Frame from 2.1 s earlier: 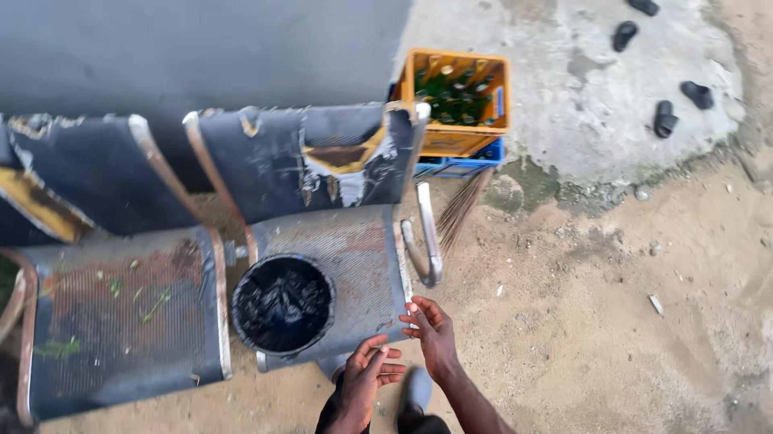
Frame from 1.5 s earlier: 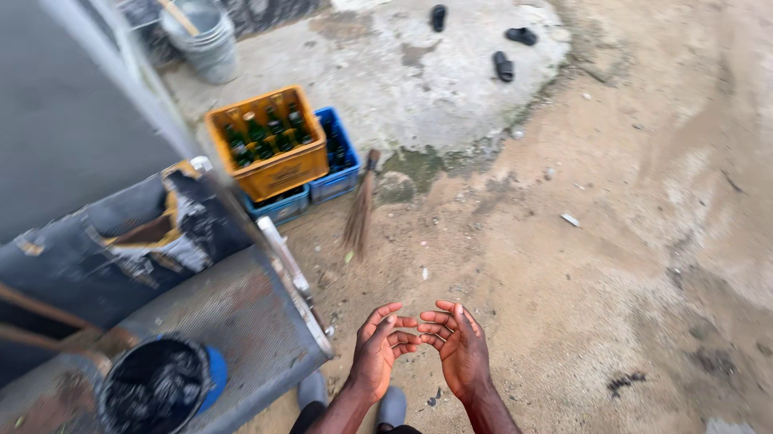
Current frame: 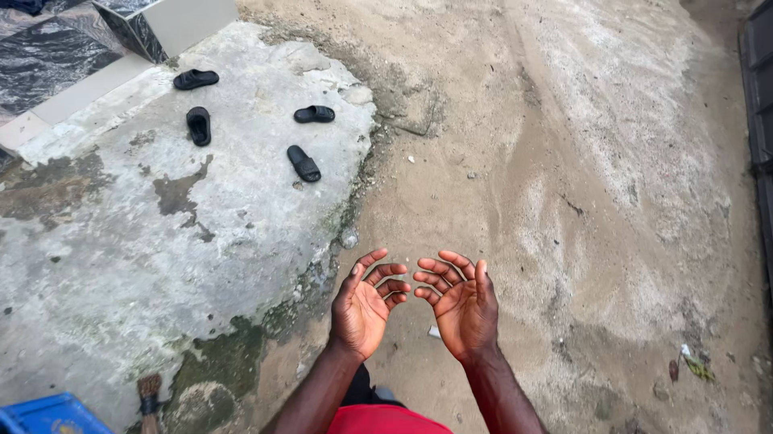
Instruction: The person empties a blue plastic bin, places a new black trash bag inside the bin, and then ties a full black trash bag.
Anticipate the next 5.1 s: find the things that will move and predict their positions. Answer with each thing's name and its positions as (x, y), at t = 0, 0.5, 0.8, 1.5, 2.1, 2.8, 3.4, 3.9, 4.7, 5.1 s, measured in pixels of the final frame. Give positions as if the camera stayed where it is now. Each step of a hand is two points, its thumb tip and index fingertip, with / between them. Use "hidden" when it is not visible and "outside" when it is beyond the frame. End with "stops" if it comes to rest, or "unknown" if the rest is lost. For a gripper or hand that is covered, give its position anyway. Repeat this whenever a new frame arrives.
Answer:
left hand: (355, 267)/(384, 253) (388, 78)/(407, 83) (402, 22)/(418, 30) outside outside outside outside outside outside outside
right hand: (485, 266)/(442, 257) (469, 87)/(440, 87) (471, 39)/(448, 41) outside outside outside outside outside outside outside

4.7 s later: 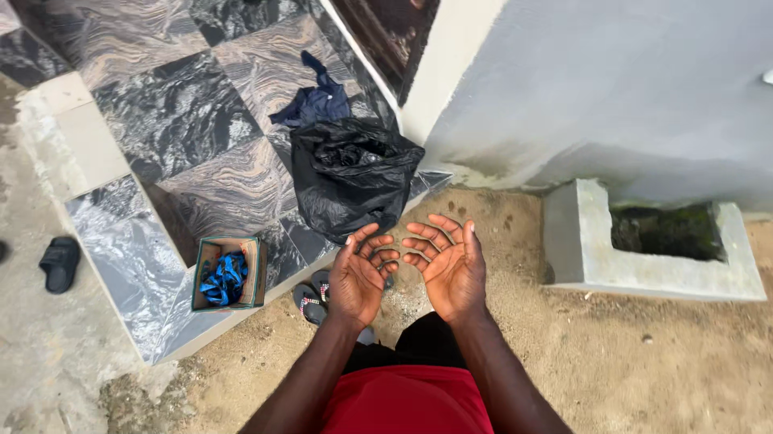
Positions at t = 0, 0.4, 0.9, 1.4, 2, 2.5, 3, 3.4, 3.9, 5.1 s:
full black trash bag: (353, 176) (353, 176) (353, 176) (169, 118) (230, 124) (279, 157) (290, 155) (289, 168) (267, 158) (265, 183)
left hand: (347, 239)/(375, 227) (273, 198)/(293, 191) (198, 154)/(207, 156) (172, 133)/(146, 138) (224, 175)/(221, 168) (289, 172)/(283, 159) (267, 169)/(274, 162) (318, 190)/(310, 186) (227, 174)/(207, 180) (280, 200)/(273, 199)
right hand: (474, 225)/(432, 218) (370, 142)/(346, 142) (260, 102)/(258, 110) (234, 125)/(240, 120) (280, 124)/(278, 117) (310, 176)/(307, 163) (354, 194)/(343, 192) (322, 173)/(311, 170) (307, 185)/(306, 174) (280, 210)/(289, 191)

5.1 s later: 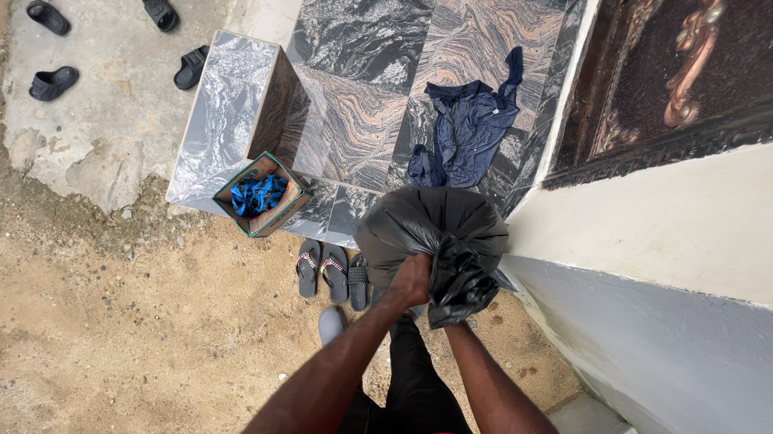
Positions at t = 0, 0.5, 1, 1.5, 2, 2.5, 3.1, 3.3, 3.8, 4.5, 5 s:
full black trash bag: (432, 247) (419, 250) (396, 250) (392, 254) (381, 248) (387, 248) (381, 221) (375, 220) (369, 217) (359, 242) (351, 232)
left hand: (439, 274)/(429, 262) (376, 290)/(380, 210) (402, 268)/(393, 248) (388, 292)/(387, 278) (403, 265)/(403, 256) (381, 285)/(388, 266) (364, 268)/(377, 208) (381, 267)/(375, 231) (374, 247)/(375, 235) (373, 251)/(374, 241) (383, 257)/(356, 219)
right hand: (429, 273)/(444, 252) (434, 281)/(444, 269) (400, 270)/(401, 259) (438, 264)/(481, 224) (388, 270)/(404, 249) (393, 264)/(409, 255) (380, 252)/(387, 240) (373, 239)/(376, 230) (376, 256)/(375, 236) (350, 226)/(349, 201) (395, 235)/(395, 232)

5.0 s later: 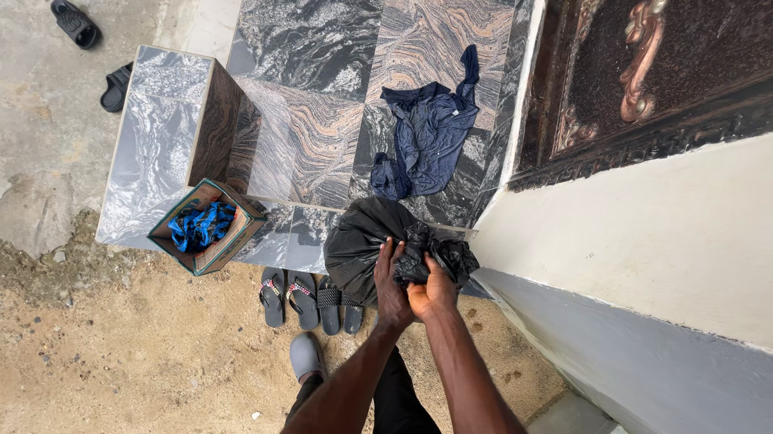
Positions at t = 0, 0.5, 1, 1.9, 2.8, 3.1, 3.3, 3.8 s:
full black trash bag: (389, 253) (397, 262) (406, 255) (398, 247) (405, 261) (418, 263) (412, 264) (419, 262)
left hand: (427, 283)/(396, 242) (407, 265)/(406, 261) (428, 283)/(423, 266) (424, 266)/(416, 241) (433, 260)/(422, 257) (435, 262)/(427, 268) (430, 267)/(416, 256) (397, 270)/(380, 259)
right hand: (434, 253)/(433, 249) (440, 246)/(479, 206) (462, 274)/(450, 247) (439, 231)/(432, 225) (434, 282)/(446, 257) (414, 291)/(454, 262) (435, 274)/(439, 266) (425, 279)/(433, 261)

